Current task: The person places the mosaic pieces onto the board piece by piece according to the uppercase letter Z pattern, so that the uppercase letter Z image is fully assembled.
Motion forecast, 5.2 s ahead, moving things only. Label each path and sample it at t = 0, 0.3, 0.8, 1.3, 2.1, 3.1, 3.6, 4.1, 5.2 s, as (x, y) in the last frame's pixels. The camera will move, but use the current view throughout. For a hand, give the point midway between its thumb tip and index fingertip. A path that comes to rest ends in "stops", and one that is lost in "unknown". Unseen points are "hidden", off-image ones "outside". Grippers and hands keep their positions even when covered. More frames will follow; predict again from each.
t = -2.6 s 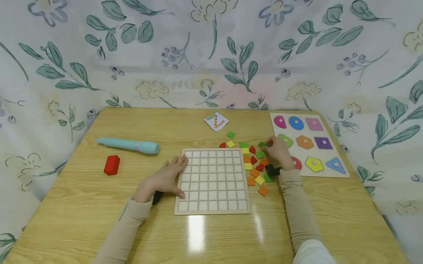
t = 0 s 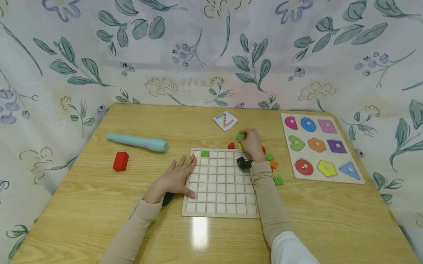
green square tile: (240, 136) (235, 136) (213, 154) stops
green square tile: (253, 146) (253, 146) (253, 146) (250, 144) (245, 143) (220, 154) stops
green square tile: (270, 156) (270, 156) (270, 156) (270, 156) (270, 156) (270, 156) (270, 156) (263, 148) (228, 157)
right hand: (235, 136) (229, 136) (207, 152) (241, 140) (240, 141) (218, 150) (265, 154) (259, 146) (221, 154)

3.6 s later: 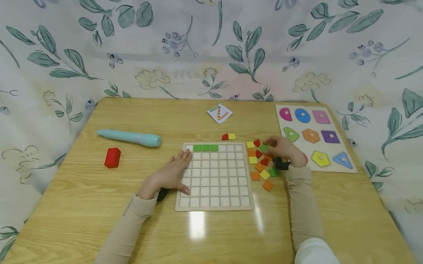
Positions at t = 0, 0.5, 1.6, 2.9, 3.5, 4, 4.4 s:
green square tile: (264, 148) (258, 141) (222, 151) stops
green square tile: (274, 172) (274, 172) (274, 172) (273, 172) (263, 151) (239, 146) (231, 148)
right hand: (259, 147) (253, 139) (215, 148) (268, 171) (261, 150) (236, 143) (228, 145)

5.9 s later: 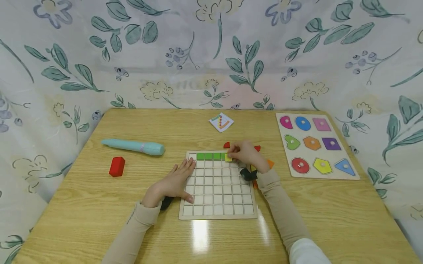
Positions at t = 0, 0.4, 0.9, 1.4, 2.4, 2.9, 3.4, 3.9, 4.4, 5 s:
yellow square tile: (251, 151) (251, 151) (251, 151) (253, 151) (217, 171) stops
yellow square tile: (253, 168) (253, 168) (253, 168) (253, 168) (253, 168) (253, 168) (255, 167) (249, 157) (208, 179) (209, 178)
right hand: (224, 155) (220, 163) (243, 150) (245, 151) (213, 167) (252, 164) (252, 169) (244, 158) (203, 179) (235, 169)

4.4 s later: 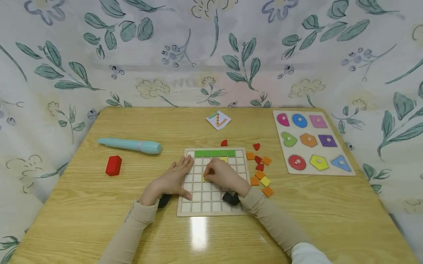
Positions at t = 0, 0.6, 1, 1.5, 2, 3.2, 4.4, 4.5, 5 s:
yellow square tile: (265, 181) (265, 181) (265, 181) (265, 171) (237, 165) (197, 186) stops
orange square tile: (251, 155) (251, 155) (251, 155) (251, 155) (251, 155) (251, 155) (250, 152) (246, 152) (211, 180)
right hand: (200, 177) (232, 167) (263, 175) (259, 171) (233, 164) (192, 185) (243, 155) (238, 155) (206, 181)

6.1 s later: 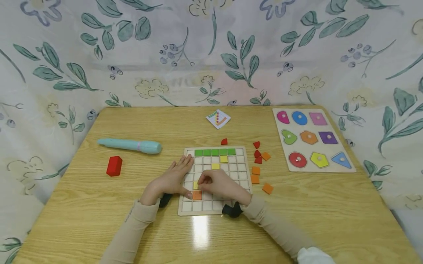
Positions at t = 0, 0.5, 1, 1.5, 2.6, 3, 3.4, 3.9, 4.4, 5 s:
orange square tile: (266, 156) (266, 156) (263, 152) (214, 189) (207, 194) stops
orange square tile: (256, 170) (256, 170) (256, 170) (256, 170) (256, 170) (256, 170) (254, 173) (255, 178) (255, 171) (220, 192)
right hand: (196, 185) (261, 152) (259, 152) (211, 186) (222, 179) (254, 171) (247, 173) (248, 178) (247, 173) (216, 191)

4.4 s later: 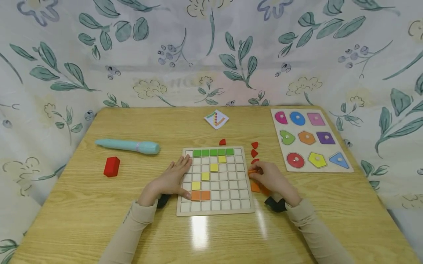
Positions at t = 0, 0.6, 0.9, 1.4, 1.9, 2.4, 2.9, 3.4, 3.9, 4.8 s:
orange square tile: (253, 172) (218, 193) (215, 195) stops
orange square tile: (255, 187) (255, 187) (255, 187) (256, 177) (256, 172) (226, 192) stops
orange square tile: (264, 186) (264, 186) (264, 186) (264, 186) (264, 186) (264, 186) (264, 186) (262, 178) (257, 177) (232, 190)
right hand: (245, 174) (214, 192) (210, 196) (246, 182) (252, 175) (223, 190) (228, 188) (259, 181) (255, 177) (229, 192)

